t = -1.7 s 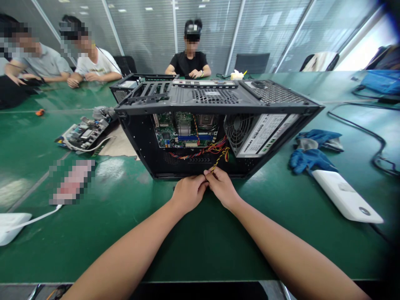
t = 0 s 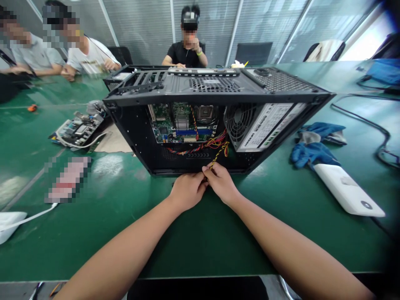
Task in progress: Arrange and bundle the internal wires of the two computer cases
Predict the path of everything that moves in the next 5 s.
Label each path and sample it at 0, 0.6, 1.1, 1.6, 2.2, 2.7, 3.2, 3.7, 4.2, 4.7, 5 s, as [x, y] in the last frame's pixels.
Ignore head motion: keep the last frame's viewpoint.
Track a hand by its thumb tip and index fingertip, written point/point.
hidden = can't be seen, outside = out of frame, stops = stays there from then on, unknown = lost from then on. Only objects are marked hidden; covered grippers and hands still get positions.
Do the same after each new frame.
left hand: [205, 183]/[205, 181] [201, 176]/[203, 179] [204, 177]/[203, 179] [202, 176]/[203, 177] [201, 173]/[202, 177] [208, 177]/[203, 177] [205, 171]/[203, 173] stops
right hand: [203, 168]/[206, 174] [207, 163]/[209, 172] [208, 162]/[212, 173] stops

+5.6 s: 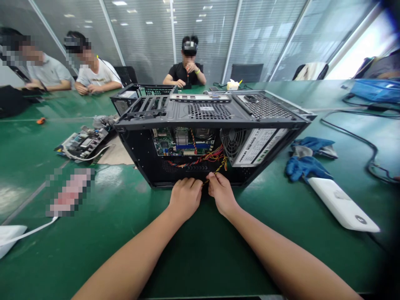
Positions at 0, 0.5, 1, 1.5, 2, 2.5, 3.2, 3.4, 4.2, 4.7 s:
yellow and black twisted cable: [217, 169] [207, 169] [192, 180] stops
red, yellow and black twisted cable: [194, 142] [194, 142] [194, 142] [192, 140] [180, 144] [182, 143] [182, 137] [184, 137] [181, 150] [180, 153]
left hand: [199, 187]/[199, 187] [187, 174]/[190, 173] [191, 169]/[193, 165] [197, 145]/[200, 153] [181, 154]/[183, 165] [183, 154]/[184, 165] [182, 152]/[182, 162] [184, 154]/[180, 155] [179, 160]/[180, 164] [179, 158]/[180, 165]
right hand: [208, 171]/[209, 180] [203, 178]/[203, 185] [201, 180]/[204, 188] [201, 181]/[203, 189] [199, 180]/[202, 188] [183, 144]/[185, 157] [178, 142]/[177, 148] [180, 140]/[178, 146] [178, 142]/[178, 150] [178, 146]/[180, 153]

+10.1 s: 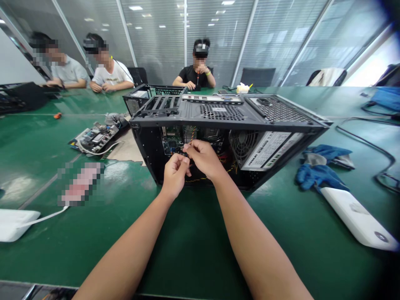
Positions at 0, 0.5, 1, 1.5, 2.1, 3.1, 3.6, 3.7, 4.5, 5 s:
red, yellow and black twisted cable: [188, 150] [188, 150] [189, 150] [190, 143] [192, 147] [194, 146] [193, 145] [192, 145] [193, 138] [193, 139]
left hand: [188, 158]/[187, 164] [188, 160]/[186, 163] [191, 162]/[189, 165] [188, 153]/[187, 156] [195, 153]/[189, 159] [197, 149]/[192, 155] [194, 151]/[192, 155] [195, 150]/[193, 154] [192, 148]/[192, 153] [193, 149]/[192, 149]
right hand: [185, 145]/[187, 155] [187, 142]/[189, 152] [187, 142]/[193, 153] [187, 142]/[193, 153] [191, 139]/[196, 150] stops

